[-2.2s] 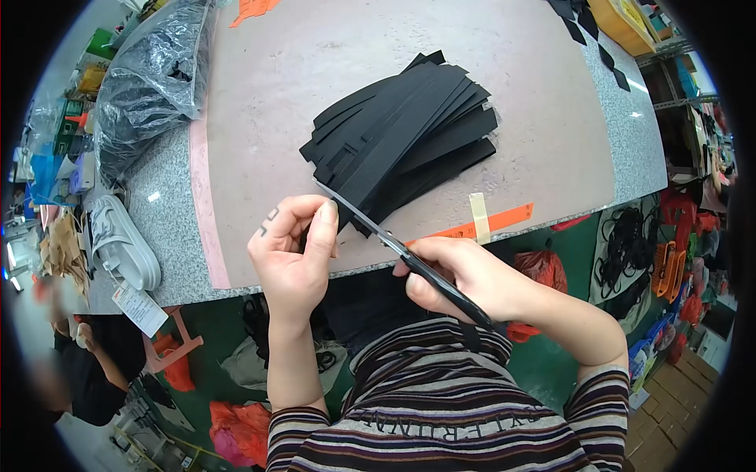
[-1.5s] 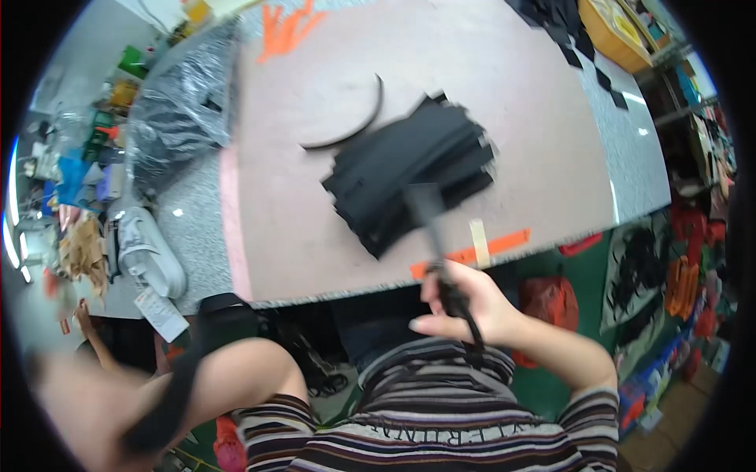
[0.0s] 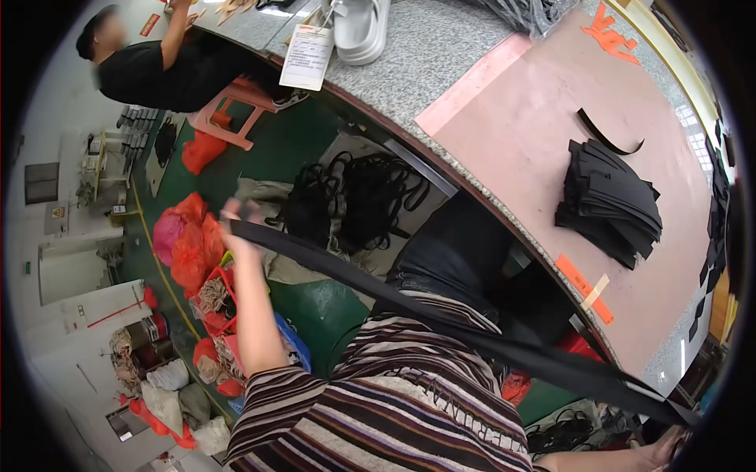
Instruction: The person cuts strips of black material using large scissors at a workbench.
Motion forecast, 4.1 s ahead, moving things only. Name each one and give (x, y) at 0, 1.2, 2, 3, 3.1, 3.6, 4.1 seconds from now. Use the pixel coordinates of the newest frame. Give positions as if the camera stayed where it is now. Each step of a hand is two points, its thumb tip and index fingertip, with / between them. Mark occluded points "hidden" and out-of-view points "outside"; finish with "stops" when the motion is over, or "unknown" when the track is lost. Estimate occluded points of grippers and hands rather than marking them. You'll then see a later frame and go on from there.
large black-handled scissors: hidden (678, 404) (664, 375) (633, 323) (632, 322) (633, 323) (658, 325)
long black strap: (437, 319) (536, 321) (597, 332) (589, 291) (588, 290) (587, 290) (611, 279)
left hand: (222, 210)/(234, 202) (349, 196)/(344, 162) (576, 323)/(590, 290) (561, 258)/(555, 251) (562, 259)/(556, 253) (564, 256)/(558, 250) (584, 246)/(580, 241)

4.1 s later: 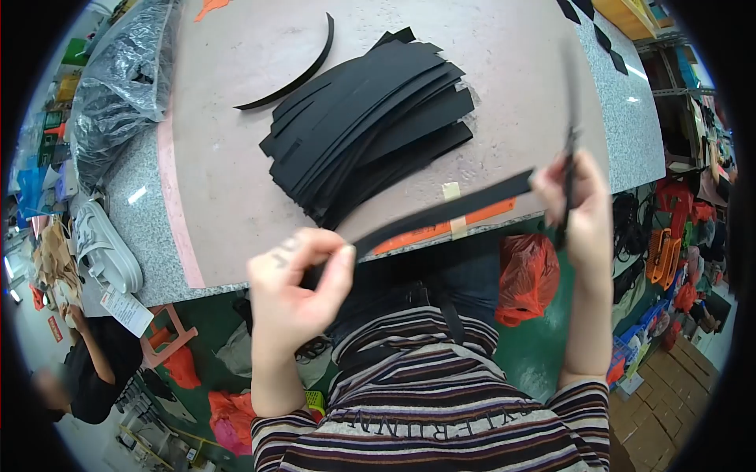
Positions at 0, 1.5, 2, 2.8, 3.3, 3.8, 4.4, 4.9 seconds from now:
large black-handled scissors: (569, 153) (579, 238) (535, 180) (538, 176) (568, 122) (360, 246) (500, 224) (551, 183)
long black strap: (431, 216) (448, 289) (445, 232) (434, 232) (311, 163) (288, 199) (399, 275) (448, 233)
left hand: (347, 249)/(337, 250) (420, 302)/(415, 280) (362, 261)/(352, 262) (365, 252)/(354, 254) (277, 190)/(278, 195) (276, 201)/(280, 208) (392, 267)/(406, 247) (367, 259)/(358, 256)
right hand: (535, 176)/(550, 172) (506, 280)/(534, 255) (515, 206)/(535, 197) (515, 206)/(538, 200) (536, 164)/(542, 143) (344, 283)/(386, 281) (419, 279)/(446, 251) (523, 211)/(545, 206)

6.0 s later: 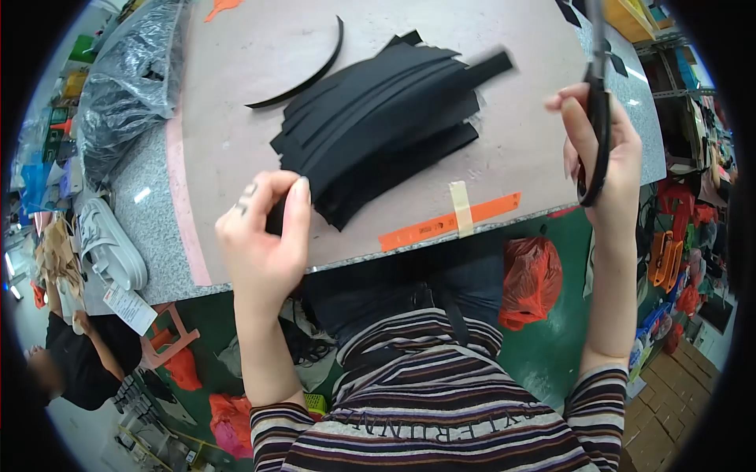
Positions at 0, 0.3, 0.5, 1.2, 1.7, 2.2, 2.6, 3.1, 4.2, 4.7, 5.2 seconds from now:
large black-handled scissors: (595, 83) (397, 248) (370, 239) (520, 225) (561, 182) (545, 173) (547, 172) (412, 254) (649, 219) (544, 175) (541, 173)
long black strap: (354, 147) (311, 175) (303, 190) (429, 274) (454, 236) (444, 229) (443, 230) (310, 163) (481, 277) (453, 230) (445, 230)
left hand: (299, 189)/(297, 193) (288, 192)/(293, 196) (290, 193)/(295, 200) (429, 279)/(438, 256) (367, 270)/(357, 268) (372, 251)/(361, 254) (374, 248)/(364, 253) (281, 184)/(287, 186) (380, 326)/(372, 297) (380, 256)/(371, 255) (372, 251)/(361, 253)
right hand: (555, 122)/(563, 117) (392, 289)/(426, 293) (361, 275)/(395, 272) (444, 279)/(474, 246) (529, 207)/(548, 203) (523, 203)/(540, 198) (525, 199)/(540, 196) (431, 295)/(424, 280) (567, 247)/(592, 228) (523, 205)/(542, 197) (521, 204)/(541, 198)

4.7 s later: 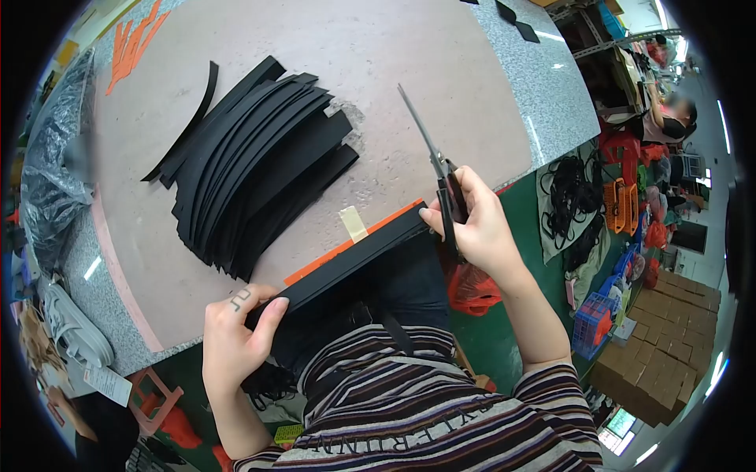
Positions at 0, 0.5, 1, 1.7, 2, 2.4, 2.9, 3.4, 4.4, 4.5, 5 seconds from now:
large black-handled scissors: (442, 175) (438, 173) (451, 167) (441, 172) (442, 155) (433, 158) (434, 158) (434, 157) (436, 149) stops
long black strap: (348, 260) (343, 259) (359, 253) (355, 255) (364, 247) (355, 251) (358, 250) (358, 250) (363, 244) stops
right hand: (424, 212)/(445, 198) (423, 212)/(444, 199) (435, 201)/(445, 183) (425, 202)/(430, 184) (437, 193)/(434, 168) (425, 207)/(429, 173) (426, 209)/(428, 173) (425, 205)/(429, 173) (432, 196)/(434, 166) (431, 196)/(432, 164) (434, 195)/(434, 158)

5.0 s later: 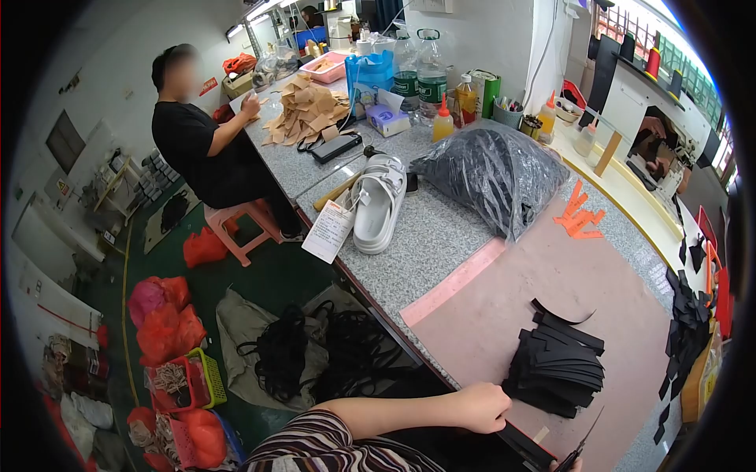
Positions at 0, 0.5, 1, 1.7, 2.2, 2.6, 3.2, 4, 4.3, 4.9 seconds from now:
large black-handled scissors: (580, 447) (581, 446) (580, 447) (580, 446) (579, 447) (580, 446) (575, 469) (574, 455) stops
right hand: (553, 463)/(573, 450) (554, 462)/(573, 450) (552, 463)/(571, 452) (551, 464)/(575, 449) (550, 464)/(573, 450) (550, 464)/(573, 450) (554, 468)/(567, 462) stops

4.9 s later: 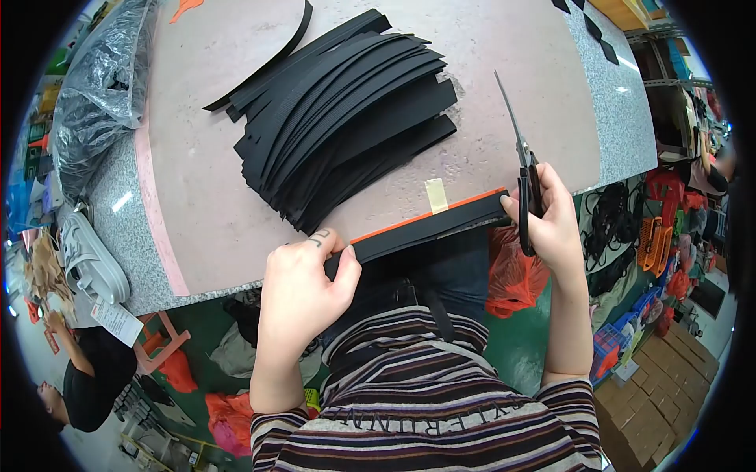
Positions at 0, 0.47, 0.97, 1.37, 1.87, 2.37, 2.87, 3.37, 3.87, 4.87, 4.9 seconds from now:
large black-handled scissors: (523, 163) (524, 114) (326, 253) (329, 251) (502, 226) (526, 171) (528, 163) (572, 140) (357, 251) (482, 213) (496, 217)
long black strap: (423, 231) (270, 165) (251, 206) (254, 211) (394, 289) (422, 233) (424, 231) (419, 215) (259, 194) (375, 281) (389, 282)
left hand: (347, 252)/(337, 257) (240, 188)/(242, 193) (240, 210)/(247, 213) (239, 210)/(250, 217) (392, 286)/(408, 259) (331, 273)/(322, 271) (348, 258)/(338, 259) (323, 260)/(322, 263) (242, 201)/(249, 203) (369, 279)/(382, 252) (379, 286)/(389, 259)
right hand: (505, 200)/(522, 190) (494, 153)/(486, 141) (306, 301)/(370, 288) (327, 276)/(359, 281) (416, 291)/(445, 254) (504, 200)/(528, 193) (505, 198)/(526, 190) (528, 163)/(546, 156) (351, 300)/(399, 296) (393, 292)/(421, 253) (412, 292)/(441, 252)

